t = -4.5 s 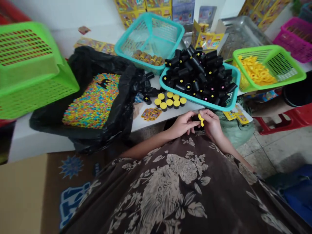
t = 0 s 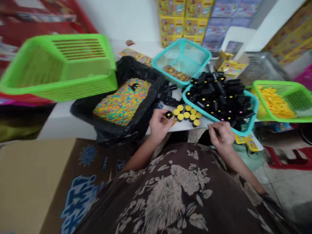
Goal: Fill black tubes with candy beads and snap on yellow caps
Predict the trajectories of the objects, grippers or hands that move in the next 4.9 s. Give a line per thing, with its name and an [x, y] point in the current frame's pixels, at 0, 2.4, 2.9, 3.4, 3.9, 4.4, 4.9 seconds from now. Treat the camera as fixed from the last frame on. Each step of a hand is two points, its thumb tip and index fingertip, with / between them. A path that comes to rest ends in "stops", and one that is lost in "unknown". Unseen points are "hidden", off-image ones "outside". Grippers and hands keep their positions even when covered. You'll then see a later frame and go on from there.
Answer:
black tube: [169, 116] [189, 122] [190, 123] [181, 127] [203, 130] [203, 133] [202, 134]
left hand: [177, 116]/[170, 113] [195, 127]/[189, 120] [194, 127]/[190, 119] [189, 131]/[185, 123] [211, 137]/[203, 132] [211, 137]/[204, 135] [208, 137]/[201, 136]
right hand: [213, 126]/[212, 127] [274, 111]/[276, 108] unknown

